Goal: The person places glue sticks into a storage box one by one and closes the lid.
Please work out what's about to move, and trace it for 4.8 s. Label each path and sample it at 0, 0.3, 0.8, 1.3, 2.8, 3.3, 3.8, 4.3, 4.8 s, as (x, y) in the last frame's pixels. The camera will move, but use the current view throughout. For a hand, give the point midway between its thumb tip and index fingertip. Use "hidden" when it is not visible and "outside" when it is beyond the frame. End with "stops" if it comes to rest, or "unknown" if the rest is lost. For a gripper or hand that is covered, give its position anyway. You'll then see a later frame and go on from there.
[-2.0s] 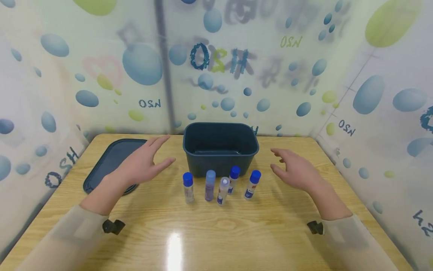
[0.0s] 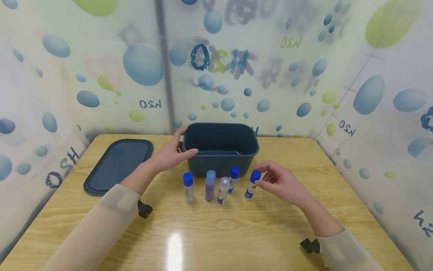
blue-capped glue stick: (252, 185) (252, 185) (254, 183) (264, 162) (225, 134) (216, 136) (211, 135) (209, 139) (206, 141)
right hand: (252, 178) (251, 178) (253, 175) (263, 152) (223, 123) (214, 126) (208, 125) (206, 132) (202, 135)

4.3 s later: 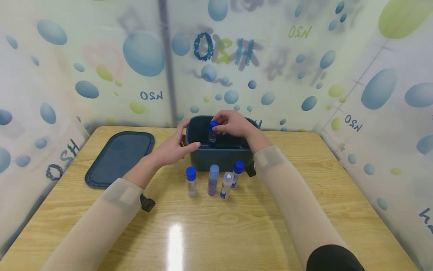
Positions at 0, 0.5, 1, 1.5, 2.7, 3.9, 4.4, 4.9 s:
right hand: (209, 126) (205, 129) (203, 129) (203, 130) (207, 113) (239, 162) (235, 169) (235, 169)

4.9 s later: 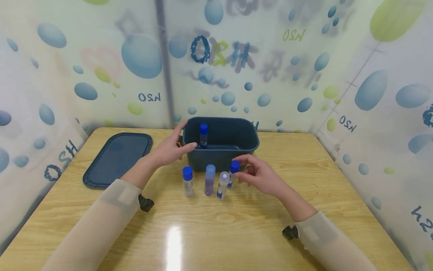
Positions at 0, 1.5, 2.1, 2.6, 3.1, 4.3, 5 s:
blue-capped glue stick: (233, 175) (247, 159) (246, 138) (238, 125) (226, 126) (216, 133) (217, 136)
right hand: (231, 169) (247, 151) (247, 128) (238, 111) (225, 114) (213, 126) (213, 130)

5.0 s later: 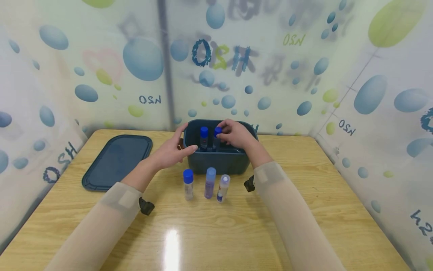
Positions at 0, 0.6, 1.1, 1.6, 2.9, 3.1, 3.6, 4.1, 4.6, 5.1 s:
clear-capped white glue stick: (223, 188) (223, 188) (223, 188) (223, 188) (223, 188) (223, 188) (223, 188) (223, 188) (232, 184) (245, 164)
right hand: (213, 132) (215, 132) (215, 132) (216, 125) (230, 157) (228, 168) (221, 181) (220, 183) (230, 176) (246, 155)

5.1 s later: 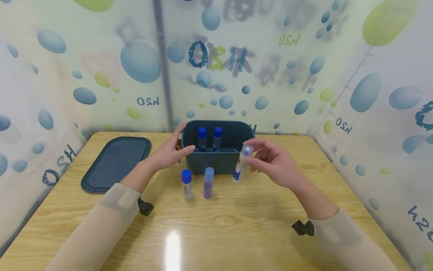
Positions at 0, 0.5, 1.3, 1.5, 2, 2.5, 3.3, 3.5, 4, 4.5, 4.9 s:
clear-capped white glue stick: (242, 163) (253, 139) (247, 129) (243, 130) (237, 134) (233, 136) (231, 138) stops
right hand: (243, 154) (255, 127) (246, 119) (242, 121) (235, 123) (232, 125) (229, 130) stops

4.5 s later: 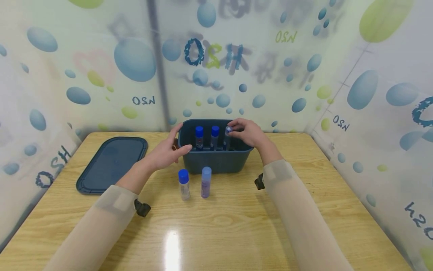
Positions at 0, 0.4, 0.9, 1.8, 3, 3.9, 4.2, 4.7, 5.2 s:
right hand: (225, 130) (225, 128) (226, 125) (228, 118) (224, 162) (206, 174) (203, 175) (202, 177) (207, 168)

